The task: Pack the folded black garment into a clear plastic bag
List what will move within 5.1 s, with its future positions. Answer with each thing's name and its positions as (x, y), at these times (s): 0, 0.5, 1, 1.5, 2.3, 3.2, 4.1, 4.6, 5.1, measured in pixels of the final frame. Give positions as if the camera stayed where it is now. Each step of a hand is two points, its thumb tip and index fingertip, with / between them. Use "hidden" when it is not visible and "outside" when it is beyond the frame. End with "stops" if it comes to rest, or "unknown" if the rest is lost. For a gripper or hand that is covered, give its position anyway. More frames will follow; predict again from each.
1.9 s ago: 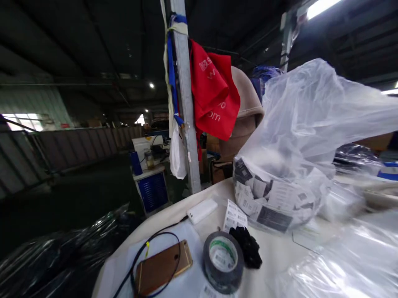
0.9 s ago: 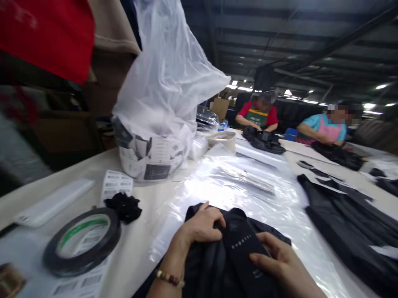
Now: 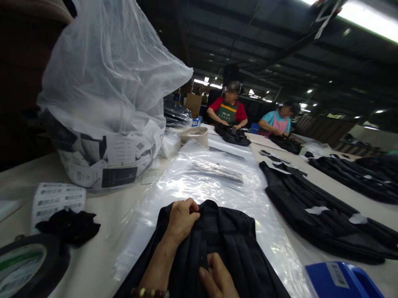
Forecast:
folded black garment: (205, 252) (206, 230) (210, 234) (207, 247) outside outside (207, 270) (207, 276) (210, 277)
left hand: (194, 215)/(195, 213) (191, 215)/(195, 215) (195, 211)/(196, 204) (199, 215)/(195, 204) (215, 250)/(196, 237) (221, 236)/(209, 212) (241, 265)/(230, 265) (240, 261)/(226, 259) (208, 209)/(211, 197)

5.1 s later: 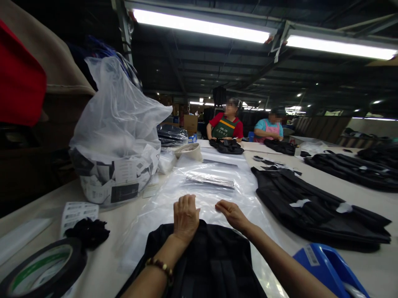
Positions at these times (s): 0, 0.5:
left hand: (196, 208)/(198, 199) (178, 205)/(178, 210)
right hand: (216, 205)/(217, 212) (224, 223)/(217, 212)

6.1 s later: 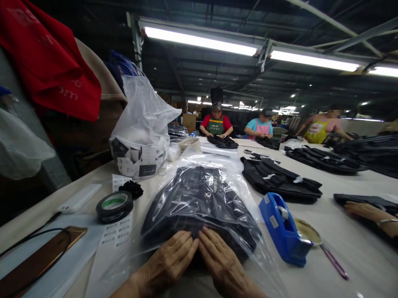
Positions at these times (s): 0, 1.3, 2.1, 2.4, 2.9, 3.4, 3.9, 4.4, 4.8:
clear plastic bag: (198, 219) (202, 207) (201, 213) (201, 214) (202, 216) (203, 213) (203, 216) (203, 218) (203, 219)
left hand: (188, 256)/(199, 244) (175, 243)/(191, 215) unknown
right hand: (210, 254)/(197, 240) (229, 244)/(209, 213) (229, 234)/(221, 233) (231, 246)/(223, 232) (230, 250)/(222, 232) (227, 258)/(224, 237) (235, 264)/(227, 247) (239, 267)/(221, 251) (231, 269)/(219, 261)

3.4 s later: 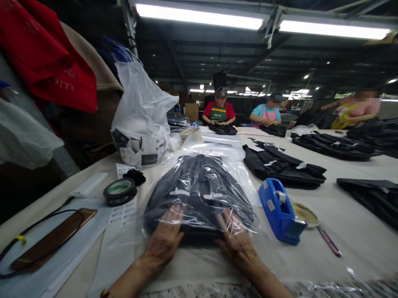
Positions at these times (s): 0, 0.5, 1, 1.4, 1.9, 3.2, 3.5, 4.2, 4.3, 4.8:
clear plastic bag: (200, 196) (200, 199) (199, 201) (200, 202) (201, 201) (202, 202) (202, 202) (201, 202) (198, 206) (194, 207)
left hand: (180, 230)/(184, 213) (168, 238)/(181, 225) (169, 240)/(181, 227) (165, 244)/(179, 227) (162, 238)/(172, 232) (160, 226)/(167, 224) unknown
right hand: (223, 236)/(219, 217) (229, 240)/(221, 226) (230, 241)/(214, 228) (224, 244)/(214, 238) (226, 245)/(219, 246) (198, 256)/(194, 266) unknown

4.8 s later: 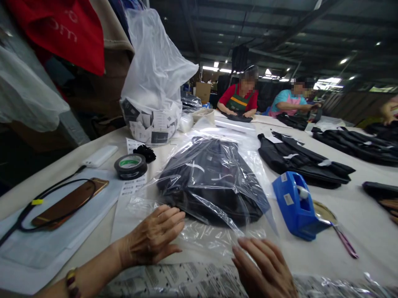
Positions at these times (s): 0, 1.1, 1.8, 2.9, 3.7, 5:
left hand: (180, 241)/(184, 224) (160, 204)/(168, 202) unknown
right hand: (242, 261)/(230, 251) (266, 235)/(261, 223) (290, 252)/(284, 236) (248, 253)/(233, 235) (237, 246)/(232, 235) (241, 230)/(236, 237)

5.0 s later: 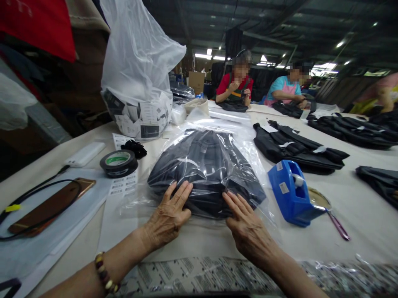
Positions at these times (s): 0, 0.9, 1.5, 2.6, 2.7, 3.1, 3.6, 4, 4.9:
folded black garment: (205, 173) (206, 172) (207, 172) (214, 172) (212, 173) stops
clear plastic bag: (204, 177) (206, 173) (206, 173) (210, 172) (208, 173) stops
left hand: (182, 212)/(184, 216) (178, 215)/(180, 217) (165, 207)/(171, 206) (170, 203)/(175, 201) (182, 216)/(190, 212) (209, 217)/(223, 214) (209, 217)/(222, 213) (213, 217)/(226, 212) (223, 210)/(240, 209)
right hand: (236, 221)/(231, 228) (241, 221)/(236, 223) (244, 219)/(240, 223) (247, 209)/(249, 221) (247, 208)/(249, 221) (249, 213)/(249, 220) (271, 225)/(274, 232) (273, 213)/(273, 215) (329, 200)/(325, 206)

